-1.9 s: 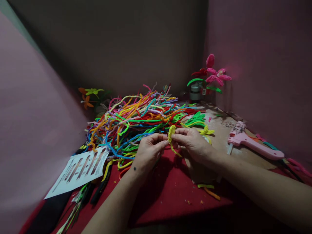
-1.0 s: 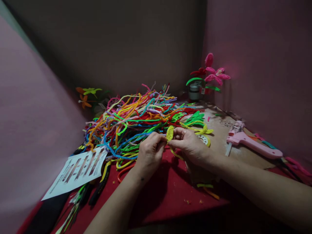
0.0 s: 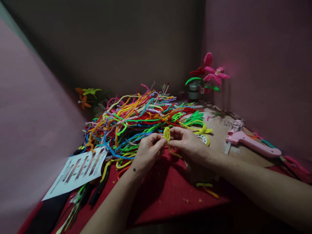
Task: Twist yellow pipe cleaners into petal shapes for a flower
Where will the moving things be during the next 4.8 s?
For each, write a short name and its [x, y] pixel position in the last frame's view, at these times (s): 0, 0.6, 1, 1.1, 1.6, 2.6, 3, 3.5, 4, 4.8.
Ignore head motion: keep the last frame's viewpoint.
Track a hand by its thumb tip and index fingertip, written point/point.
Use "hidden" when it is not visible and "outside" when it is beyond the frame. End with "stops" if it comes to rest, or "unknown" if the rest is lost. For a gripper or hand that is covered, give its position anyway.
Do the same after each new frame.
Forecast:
yellow pipe cleaner petal: [167, 135] [170, 135] [171, 136] [170, 136] [169, 136] [166, 135] [166, 140] [165, 139] [165, 140] [167, 144]
left hand: [168, 139]/[166, 145] [167, 142]/[170, 144] [168, 143]/[169, 147] [168, 143]/[169, 147] [171, 141]/[172, 142] [168, 141]/[167, 138] [168, 143]/[168, 137] [170, 143]/[169, 143] [170, 144]/[170, 144] [166, 137]/[167, 141]
right hand: [168, 143]/[167, 138] [171, 142]/[174, 143] [172, 144]/[173, 145] [172, 143]/[173, 145] [171, 142]/[174, 144] [165, 143]/[169, 146] [165, 150]/[171, 152] [165, 151]/[170, 153] [164, 149]/[171, 152] [164, 153]/[173, 154]

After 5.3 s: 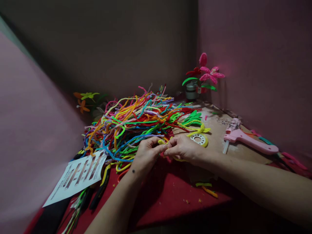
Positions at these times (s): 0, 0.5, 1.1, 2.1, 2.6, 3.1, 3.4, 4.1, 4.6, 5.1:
yellow pipe cleaner petal: [163, 144] [164, 144] [165, 144] [165, 142] [165, 141] [165, 141] [164, 146] [172, 128] [171, 130] [172, 131]
left hand: [169, 147]/[168, 149] [162, 140]/[163, 141] [161, 137]/[161, 141] [166, 153]/[168, 141] [166, 147]/[166, 143] [165, 142]/[165, 139] [164, 140]/[164, 142] [165, 138]/[165, 140] [176, 143]/[175, 147] [174, 146]/[178, 147]
right hand: [165, 155]/[170, 155] [163, 152]/[172, 154] [162, 151]/[170, 153] [162, 150]/[168, 152] [163, 149]/[168, 151] [163, 149]/[169, 152] [163, 153]/[170, 153] [168, 132]/[171, 133] [167, 134]/[170, 138] [167, 135]/[173, 140]

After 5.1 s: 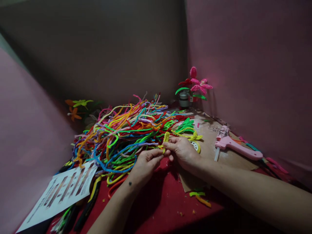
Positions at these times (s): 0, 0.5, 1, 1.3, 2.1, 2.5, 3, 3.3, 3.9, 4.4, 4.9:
yellow pipe cleaner petal: [166, 140] [164, 141] [158, 150] [156, 156] [156, 163] [157, 163] [157, 159] [156, 157] [159, 153] [162, 145] [164, 144]
left hand: [168, 155]/[172, 156] [165, 159]/[171, 157] [155, 147]/[157, 143] [156, 149]/[155, 152] [155, 157]/[155, 158] [156, 156]/[154, 159] [157, 151]/[154, 155] [157, 151]/[155, 151] [160, 153]/[157, 151] [160, 152]/[158, 157] [164, 152]/[160, 158]
right hand: [162, 143]/[167, 148] [160, 145]/[166, 150] [156, 159]/[160, 161] [155, 163]/[159, 168] [156, 170]/[162, 173] [156, 170]/[164, 173] [157, 165]/[163, 168] [156, 162]/[161, 166] [158, 159]/[162, 163] [159, 152]/[162, 155] [160, 150]/[163, 153]

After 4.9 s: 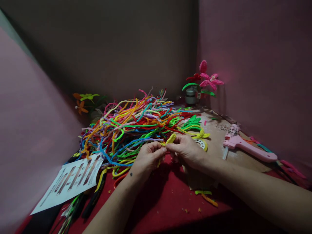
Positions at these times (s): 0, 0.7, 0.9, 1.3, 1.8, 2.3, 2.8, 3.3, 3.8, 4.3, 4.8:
yellow pipe cleaner petal: [170, 140] [171, 142] [170, 140] [170, 140] [168, 138] [168, 139] [169, 139] [171, 139] [175, 138] [166, 140] [163, 145]
left hand: [170, 148]/[165, 154] [168, 151]/[167, 154] [167, 149]/[165, 153] [169, 148]/[166, 153] [166, 146]/[167, 151] [167, 147]/[169, 152] [167, 148]/[166, 146] [170, 152]/[167, 154] [169, 152]/[170, 152] [160, 142]/[163, 142] [164, 145]/[161, 152]
right hand: [166, 146]/[169, 149] [165, 149]/[168, 148] [165, 149]/[167, 147] [167, 148]/[167, 147] [164, 144]/[165, 146] [165, 145]/[167, 148] [165, 145]/[169, 150] [166, 143]/[172, 147] [168, 140]/[173, 145] [164, 145]/[168, 150] [164, 150]/[169, 157]

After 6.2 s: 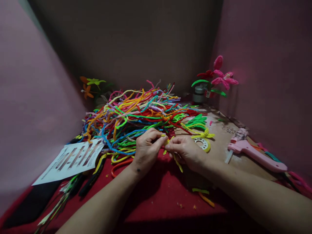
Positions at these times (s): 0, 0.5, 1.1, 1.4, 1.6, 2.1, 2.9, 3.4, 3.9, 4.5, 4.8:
yellow pipe cleaner petal: [166, 140] [169, 130] [168, 130] [170, 129] [171, 129] [170, 129] [172, 130] [174, 130] stops
left hand: [166, 136]/[168, 139] [168, 136]/[164, 141] [163, 136]/[163, 139] [165, 140]/[167, 143] [167, 141]/[168, 143] [167, 138]/[169, 142] [167, 143]/[165, 148] [167, 137]/[171, 141] [169, 142]/[166, 150] [170, 140]/[170, 146] [168, 142]/[167, 148]
right hand: [165, 146]/[171, 152] [168, 135]/[172, 140] [166, 137]/[169, 141] [165, 136]/[168, 139] [166, 135]/[170, 138] [166, 133]/[165, 137] [167, 135]/[171, 140] [170, 134]/[168, 136] [169, 136]/[169, 139] [170, 135]/[168, 138] [169, 136]/[172, 140]

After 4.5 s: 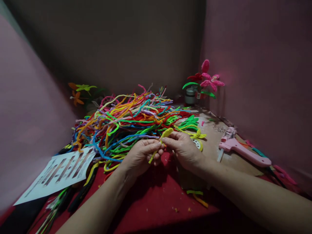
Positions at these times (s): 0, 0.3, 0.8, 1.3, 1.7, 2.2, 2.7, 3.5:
yellow pipe cleaner petal: [166, 134] [166, 136] [164, 138] [162, 139] [164, 140] [169, 134] [167, 135] [163, 142]
right hand: [162, 139]/[161, 142] [162, 141]/[165, 144] [163, 136]/[163, 141] [166, 132]/[162, 141] [163, 134]/[166, 143] [164, 134]/[169, 140] [162, 139]/[163, 143] [165, 135]/[163, 141]

